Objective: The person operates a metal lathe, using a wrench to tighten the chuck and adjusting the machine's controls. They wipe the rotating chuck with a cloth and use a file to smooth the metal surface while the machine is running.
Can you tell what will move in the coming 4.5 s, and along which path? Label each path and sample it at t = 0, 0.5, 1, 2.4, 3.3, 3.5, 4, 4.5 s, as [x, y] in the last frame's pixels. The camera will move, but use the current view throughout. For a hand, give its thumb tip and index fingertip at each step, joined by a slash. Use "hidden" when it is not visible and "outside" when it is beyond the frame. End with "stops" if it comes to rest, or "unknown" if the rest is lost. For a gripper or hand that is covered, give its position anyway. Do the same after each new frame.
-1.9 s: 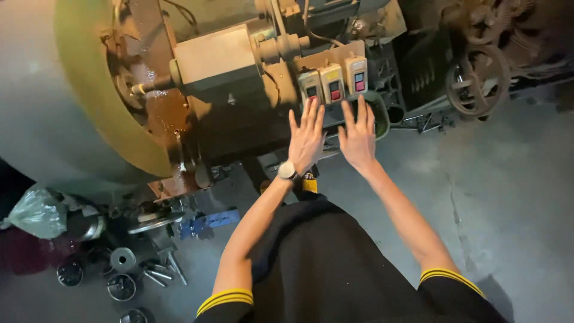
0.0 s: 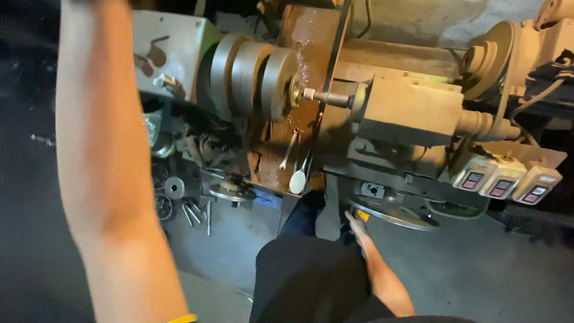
small metal gear sleeve: hidden hidden hidden [291, 169] [294, 93] stops
round lathe chuck: [258, 79] [258, 79] [258, 79] [258, 79] [253, 69] stops
right hand: [346, 212]/[354, 212] [412, 239]/[413, 240] [387, 249]/[387, 244] [289, 170]/[295, 159] [292, 91]/[299, 77] [292, 89]/[298, 76] [290, 86]/[295, 76] [317, 30]/[287, 36]

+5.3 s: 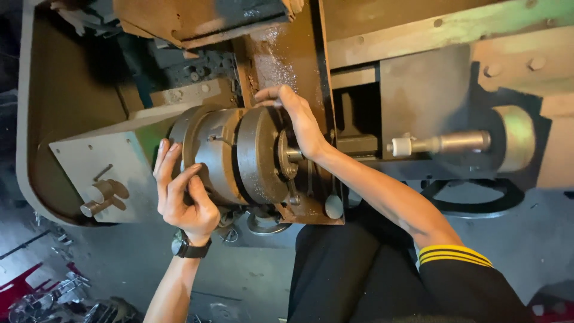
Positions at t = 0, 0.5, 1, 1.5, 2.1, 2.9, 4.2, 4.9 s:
round lathe chuck: [235, 155] [236, 185] [233, 214] [208, 234] [183, 230] [219, 170] [228, 180] [228, 180]
metal control lever: [93, 207] [93, 207] [93, 207] [93, 207] [93, 207] [93, 207] [93, 211] [135, 206]
long metal rod wrench: [326, 273] [326, 273] [311, 251] [310, 267] [254, 322] [266, 239] [321, 191] [321, 191]
dirty gray cloth: hidden hidden hidden hidden hidden hidden [226, 215] [196, 219]
left hand: [192, 173]/[199, 165] [186, 199]/[198, 188] [185, 201]/[191, 198] [187, 210]/[174, 217] [271, 213]/[273, 208] [303, 163]/[296, 145] [126, 237]/[96, 239] [186, 237]/[180, 235]
right hand: [284, 89]/[257, 98] [319, 131]/[315, 119] [321, 225]/[334, 218] [331, 250]/[344, 250] [287, 291]/[265, 284] [269, 242]/[262, 229] [242, 222]/[233, 201] [191, 222]/[192, 225]

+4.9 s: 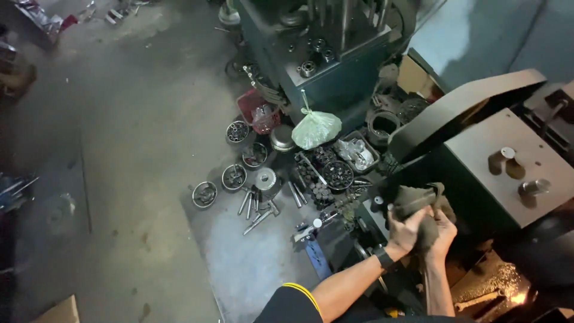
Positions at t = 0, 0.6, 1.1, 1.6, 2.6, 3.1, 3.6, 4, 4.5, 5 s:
dirty gray cloth: [420, 211] [434, 227] [411, 201] hidden hidden hidden [398, 196] stops
strip of abrasive cloth: hidden hidden hidden hidden outside outside outside outside outside [476, 301]
left hand: [427, 213]/[417, 205] [444, 232]/[436, 222] [444, 240]/[440, 209] unknown
right hand: [426, 209]/[424, 212] [450, 251]/[450, 246] outside outside outside outside outside outside outside [481, 309]/[479, 305]

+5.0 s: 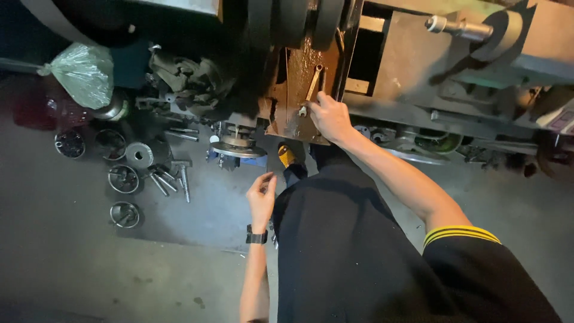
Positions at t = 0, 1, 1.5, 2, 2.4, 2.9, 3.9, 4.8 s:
strip of abrasive cloth: [309, 105] [368, 2] [355, 8] [386, 46] [395, 35] [397, 38] [399, 28] [375, 14]
left hand: [273, 177]/[272, 174] outside outside outside outside outside outside outside
right hand: [316, 108]/[313, 106] [376, 10]/outside [365, 27]/[352, 7] [365, 26]/[347, 3] [372, 13]/[370, 16] [374, 14]/[357, 7] [375, 12]/[355, 3] [374, 16]/outside

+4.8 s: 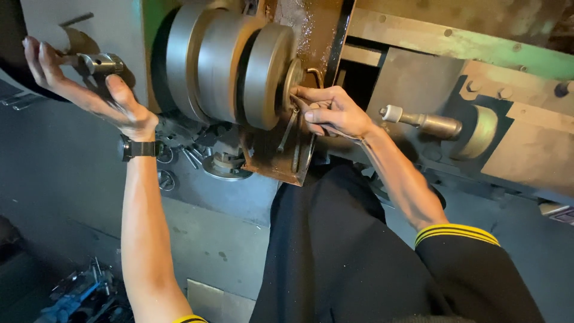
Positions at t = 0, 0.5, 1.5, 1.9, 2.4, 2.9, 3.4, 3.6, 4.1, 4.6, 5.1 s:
metal control lever: [99, 64] [99, 63] [99, 64] [97, 63] [94, 63] [96, 63] [97, 63] [97, 62] [96, 64] [105, 68] [113, 68]
strip of abrasive cloth: [309, 111] [308, 108] [320, 126] [327, 129] [328, 130] [330, 131] [332, 132] [331, 132] [333, 132] [324, 148] [340, 129]
left hand: [114, 84]/[42, 52] [117, 84]/[46, 48] [114, 82]/[47, 47] [115, 84]/[45, 50] [114, 83]/[43, 47] [112, 79]/[46, 46] [110, 72]/[84, 45] [107, 71]/[85, 43] [107, 72]/[85, 43] [114, 73]/[87, 41] [121, 74]/[96, 43]
right hand: [304, 117]/[286, 91] [304, 118]/[286, 93] [303, 118]/[286, 98] [300, 118]/[283, 96] [301, 117]/[285, 96] [301, 117]/[285, 95] [302, 117]/[285, 92] [300, 118]/[288, 103] [301, 118]/[285, 99] [314, 122]/[307, 93] [330, 103]/[324, 102]

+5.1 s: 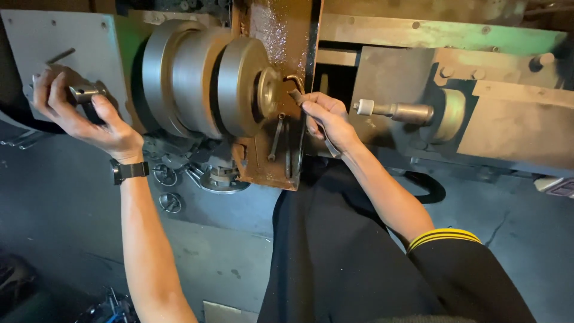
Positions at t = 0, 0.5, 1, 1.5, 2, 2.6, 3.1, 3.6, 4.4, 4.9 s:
strip of abrasive cloth: [318, 128] [279, 94] [279, 108] [301, 131] [302, 127] [301, 127] [307, 129] stops
right hand: [305, 104]/[300, 105] [288, 97]/[280, 90] [286, 115]/[269, 95] [283, 117]/[262, 99] [284, 119]/[260, 102] [281, 116]/[262, 107] [286, 118]/[263, 97] [282, 117]/[262, 105] stops

